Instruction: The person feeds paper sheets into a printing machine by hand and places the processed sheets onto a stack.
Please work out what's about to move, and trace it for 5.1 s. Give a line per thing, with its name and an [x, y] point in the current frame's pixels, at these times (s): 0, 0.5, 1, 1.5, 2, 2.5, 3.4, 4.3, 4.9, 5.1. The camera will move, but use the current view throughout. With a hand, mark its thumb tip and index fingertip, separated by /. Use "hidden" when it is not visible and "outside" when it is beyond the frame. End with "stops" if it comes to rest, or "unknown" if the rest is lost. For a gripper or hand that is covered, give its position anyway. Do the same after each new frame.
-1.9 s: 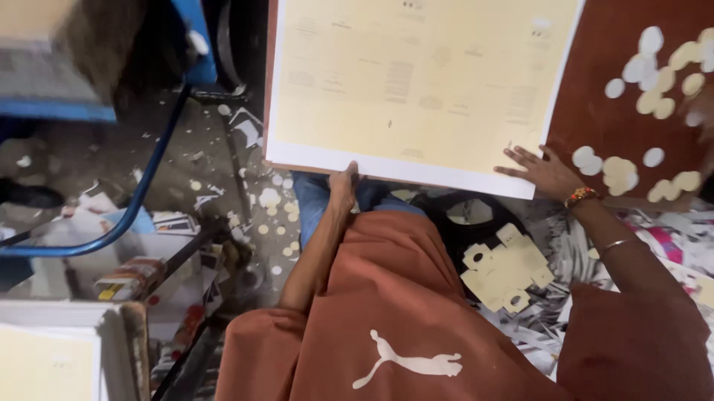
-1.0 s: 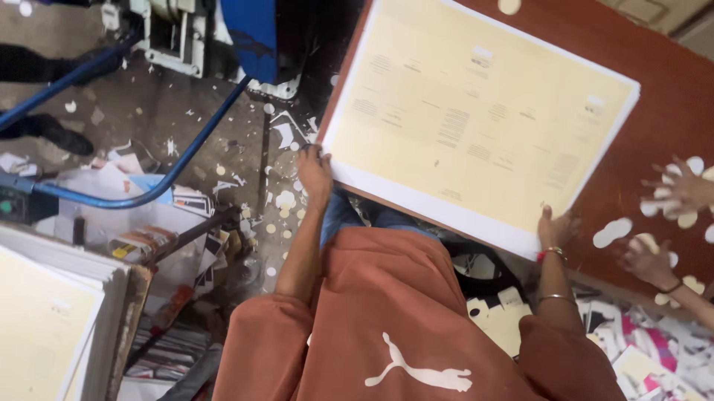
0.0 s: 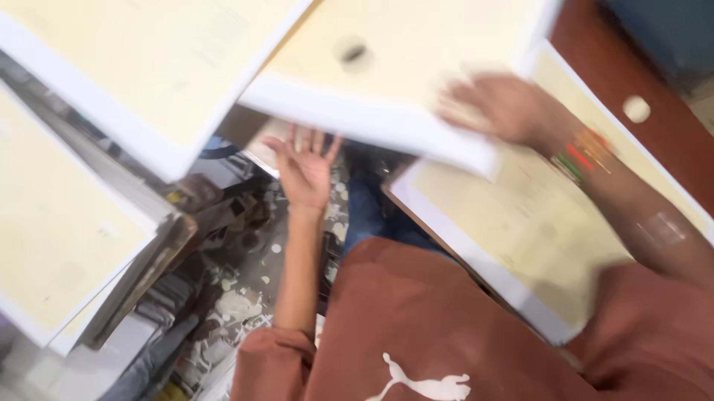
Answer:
cream printed sheet with white border: [407, 56] [556, 192] [579, 208] [590, 217] [661, 208] hidden hidden hidden hidden hidden
cream printed sheet with white border: [156, 56] hidden hidden hidden hidden [402, 82] [558, 193] [559, 161] [559, 161] hidden
cream printed sheet with white border: hidden hidden hidden hidden hidden [174, 67] hidden hidden hidden [610, 171]
left hand: [283, 139]/[304, 118] [448, 227]/[447, 222] [411, 179]/[398, 162] [407, 174]/[401, 158] [438, 225]/[443, 208] [289, 153]/[301, 136] [410, 204]/[411, 184] [413, 211]/[418, 203] [313, 162]/[317, 140] [409, 176]/[411, 161]
right hand: [483, 119]/[444, 119] [593, 329]/[566, 308] [591, 304]/[616, 292] [565, 280]/[604, 278] unknown

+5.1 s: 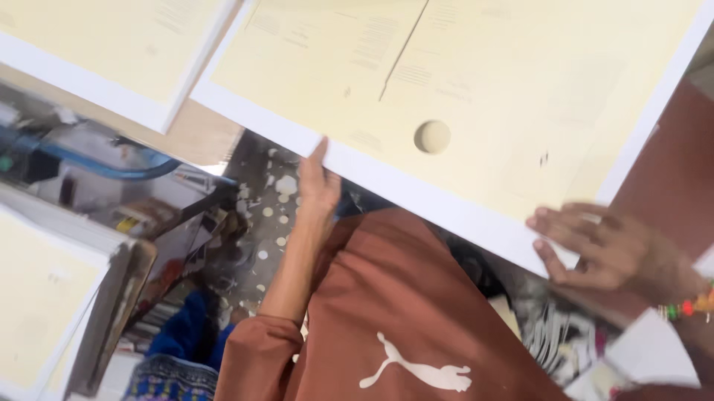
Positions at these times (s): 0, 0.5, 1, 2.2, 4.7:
cream printed sheet with white border: [457, 89] [529, 145] [509, 140] [435, 64] hidden
left hand: [317, 141]/[323, 129] [435, 188]/[431, 194] [354, 139]/[343, 122] [210, 125]/[219, 112] [193, 117]/[214, 96]
right hand: [545, 227]/[538, 229] [560, 275]/[556, 266] [549, 224]/[575, 225] unknown

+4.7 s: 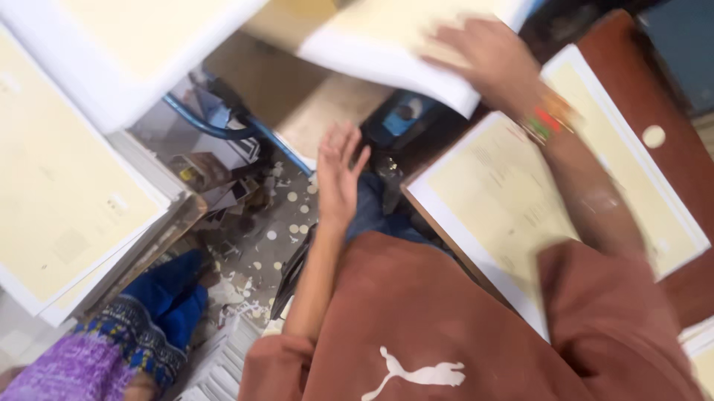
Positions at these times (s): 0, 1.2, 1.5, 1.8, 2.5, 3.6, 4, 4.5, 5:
cream printed sheet with white border: [402, 39] [600, 203] [608, 199] [630, 216] [554, 188] hidden hidden hidden hidden
cream printed sheet with white border: [139, 39] hidden hidden hidden [351, 40] [537, 206] [535, 200] [551, 183] [550, 172]
left hand: [329, 150]/[344, 131] [435, 190]/[422, 172] [432, 194]/[421, 181] [438, 193]/[431, 180] [334, 196]/[338, 183] [422, 195]/[404, 178] [420, 190]/[415, 177] [415, 192]/[410, 175] [411, 203]/[414, 172]
right hand: [504, 105]/[468, 107] [660, 218]/[684, 216] [664, 218]/[691, 214] [681, 202]/outside [336, 80]/[322, 68] [575, 317]/[574, 307] [591, 289]/[621, 297] [597, 297]/[631, 310] [504, 223]/[525, 206]

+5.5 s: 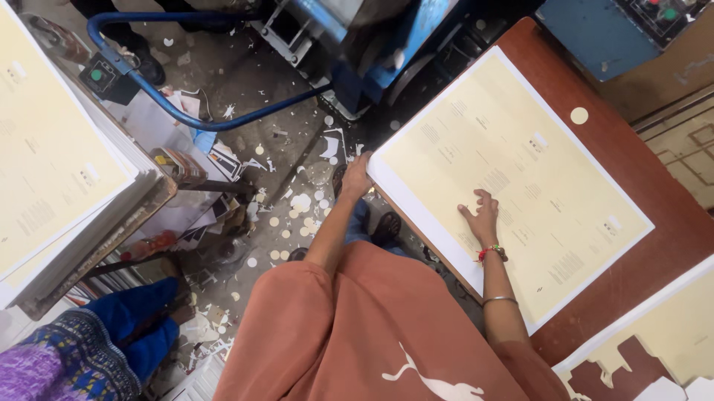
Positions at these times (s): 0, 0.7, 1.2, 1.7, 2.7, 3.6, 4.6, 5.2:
cream printed sheet with white border: hidden hidden hidden hidden [502, 202] [490, 191] [512, 200] [512, 200]
left hand: [373, 179]/[370, 152] [369, 176]/[367, 156] [376, 177]/[373, 171] [305, 85]/[311, 86] [413, 216]/[401, 206] [402, 166]/[393, 156] [381, 171]/[377, 166] [376, 177]/[376, 162]
right hand: [455, 206]/[474, 187] [458, 206]/[473, 190] [514, 3]/outside unknown

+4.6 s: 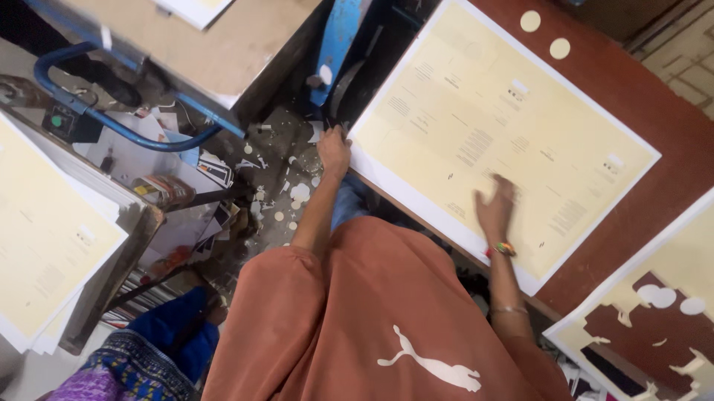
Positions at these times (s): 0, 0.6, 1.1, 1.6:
left hand: [350, 141]/[344, 136] [346, 148]/[342, 133] [355, 146]/[345, 132] [344, 155]/[343, 150]
right hand: [479, 195]/[494, 178] [434, 163]/[444, 161] [449, 137]/[448, 136] outside

